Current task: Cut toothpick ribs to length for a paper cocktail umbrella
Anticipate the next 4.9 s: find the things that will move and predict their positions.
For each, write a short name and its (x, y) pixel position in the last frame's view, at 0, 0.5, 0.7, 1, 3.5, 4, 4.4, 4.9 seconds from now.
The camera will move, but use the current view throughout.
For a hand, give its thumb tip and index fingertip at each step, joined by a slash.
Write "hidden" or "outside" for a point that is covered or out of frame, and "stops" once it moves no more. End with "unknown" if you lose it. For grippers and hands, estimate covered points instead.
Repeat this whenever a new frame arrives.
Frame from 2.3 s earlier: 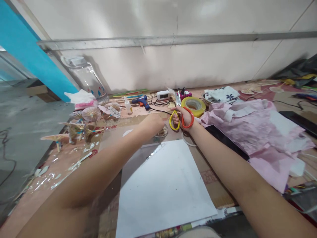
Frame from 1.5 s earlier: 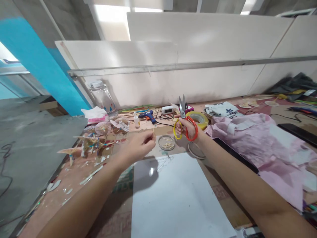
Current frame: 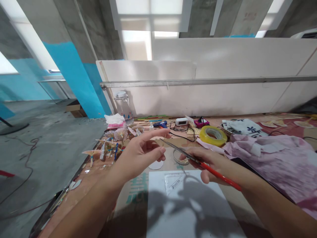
red and yellow handled scissors: (199, 163) (197, 168) (196, 169) (197, 170) (194, 170) (195, 171) (194, 173) (192, 171)
short toothpick piece: (163, 143) (164, 146) (166, 149) (169, 151) (172, 153) (171, 153) (171, 156) (171, 157)
left hand: (166, 148)/(169, 132) (168, 153)/(172, 139) (171, 156)/(175, 142) (170, 160)/(175, 145) (175, 160)/(180, 147) stops
right hand: (197, 185)/(180, 159) (196, 189)/(176, 164) (199, 191)/(176, 166) (200, 192)/(175, 170) (191, 191)/(173, 167) (189, 186)/(174, 169) (198, 186)/(172, 173) (200, 196)/(173, 169)

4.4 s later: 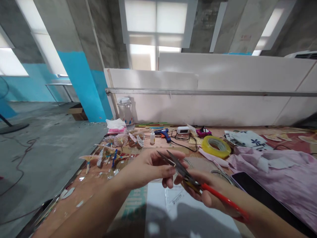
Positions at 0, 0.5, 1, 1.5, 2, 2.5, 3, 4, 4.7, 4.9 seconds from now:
red and yellow handled scissors: (198, 186) (197, 183) (197, 184) (201, 186) (199, 184) (198, 188) (196, 184) (194, 184) (204, 150) (204, 149)
left hand: (177, 170)/(185, 156) (179, 171)/(186, 156) (180, 174)/(188, 158) (179, 173)/(188, 157) (179, 173)/(187, 158) (182, 178)/(191, 164) (180, 174)/(187, 159) (179, 173)/(185, 158) (178, 174)/(181, 168) (185, 169)/(187, 166)
right hand: (204, 200)/(174, 184) (207, 213)/(175, 179) (198, 218)/(172, 171) (211, 214)/(175, 181) (192, 198)/(174, 177) (202, 216)/(169, 176) (188, 196)/(175, 185) (188, 202)/(179, 189) (199, 142)/(192, 145) (200, 141)/(194, 144)

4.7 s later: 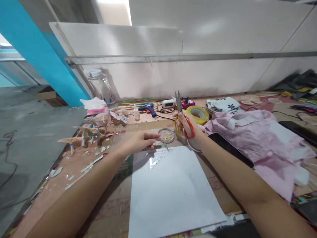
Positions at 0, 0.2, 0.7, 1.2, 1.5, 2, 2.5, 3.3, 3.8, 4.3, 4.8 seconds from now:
red and yellow handled scissors: (182, 119) (183, 119) (187, 118) (187, 118) (187, 118) (187, 118) (188, 119) (178, 126) (178, 136) (176, 142) (172, 146)
short toothpick piece: hidden hidden hidden hidden hidden hidden (160, 128) (145, 123) (137, 119) (140, 125) (141, 127)
left hand: (159, 142)/(163, 138) (166, 138)/(169, 135) (166, 134)/(171, 127) (164, 130)/(164, 133) (165, 132)/(165, 135) (164, 131)/(166, 132) (157, 130)/(157, 137) (146, 129)/(150, 113) (140, 127)/(142, 112) (145, 133)/(149, 115) (144, 135)/(147, 116)
right hand: (177, 112)/(173, 116) (180, 112)/(176, 116) (185, 109)/(181, 116) (183, 111)/(181, 116) (182, 112)/(181, 116) (182, 112)/(182, 116) (183, 111)/(181, 116) (180, 131)/(165, 127) (168, 145)/(162, 138) (166, 156)/(158, 141) (167, 161)/(155, 147)

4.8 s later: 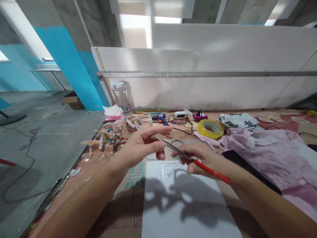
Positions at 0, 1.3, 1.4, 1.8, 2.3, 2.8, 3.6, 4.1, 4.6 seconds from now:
short toothpick piece: (165, 139) (171, 146) (171, 146) (171, 147) (170, 148) (170, 150) (171, 150) (171, 148) hidden
left hand: (167, 146)/(171, 129) (173, 156)/(180, 140) (173, 156)/(180, 141) (174, 157)/(180, 141) (174, 158)/(181, 143) (174, 158)/(182, 143) (174, 159)/(181, 144) (171, 156)/(180, 142) (169, 151)/(175, 139)
right hand: (189, 175)/(173, 159) (186, 176)/(169, 161) (187, 176)/(170, 163) (185, 175)/(170, 165) (186, 180)/(169, 165) (199, 190)/(167, 153) (195, 189)/(167, 152) (184, 179)/(166, 158) (182, 175)/(174, 164)

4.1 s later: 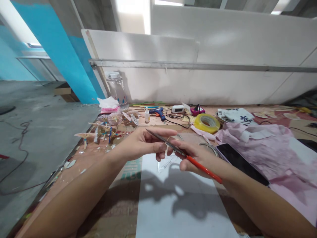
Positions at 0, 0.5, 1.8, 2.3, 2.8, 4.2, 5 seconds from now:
red and yellow handled scissors: (185, 155) (183, 151) hidden (208, 130) (192, 136) (213, 147) (204, 140)
left hand: (167, 148)/(177, 134) (165, 143)/(171, 132) (189, 124)/(183, 136) (190, 127)/(189, 142) (172, 134)/(168, 143) (150, 144)/(154, 142) (150, 151)/(150, 141)
right hand: (180, 170)/(162, 150) (177, 166)/(170, 156) unknown

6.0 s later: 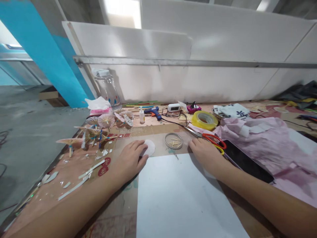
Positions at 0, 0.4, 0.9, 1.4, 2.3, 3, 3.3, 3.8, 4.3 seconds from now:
pale pink paper circle: (148, 148) (150, 152) (147, 154) (156, 169) stops
small thin grey ring: (173, 141) (173, 141) (173, 141) (173, 141) (156, 144) (153, 147) (152, 146) (150, 143) (148, 142)
left hand: (146, 155)/(147, 148) (150, 163)/(154, 152) (144, 153)/(148, 145) (151, 158)/(158, 153) (154, 173)/(151, 165) (149, 153)/(149, 155) (147, 149)/(147, 153) (145, 147)/(145, 150) (144, 147)/(144, 149)
right hand: (200, 153)/(193, 152) (189, 146)/(189, 147) (182, 153)/(177, 149) (179, 149)/(176, 146) (164, 147)/(162, 149) (180, 147)/(176, 144) (186, 136)/(181, 135) (183, 150)/(172, 136) (175, 141)/(173, 145)

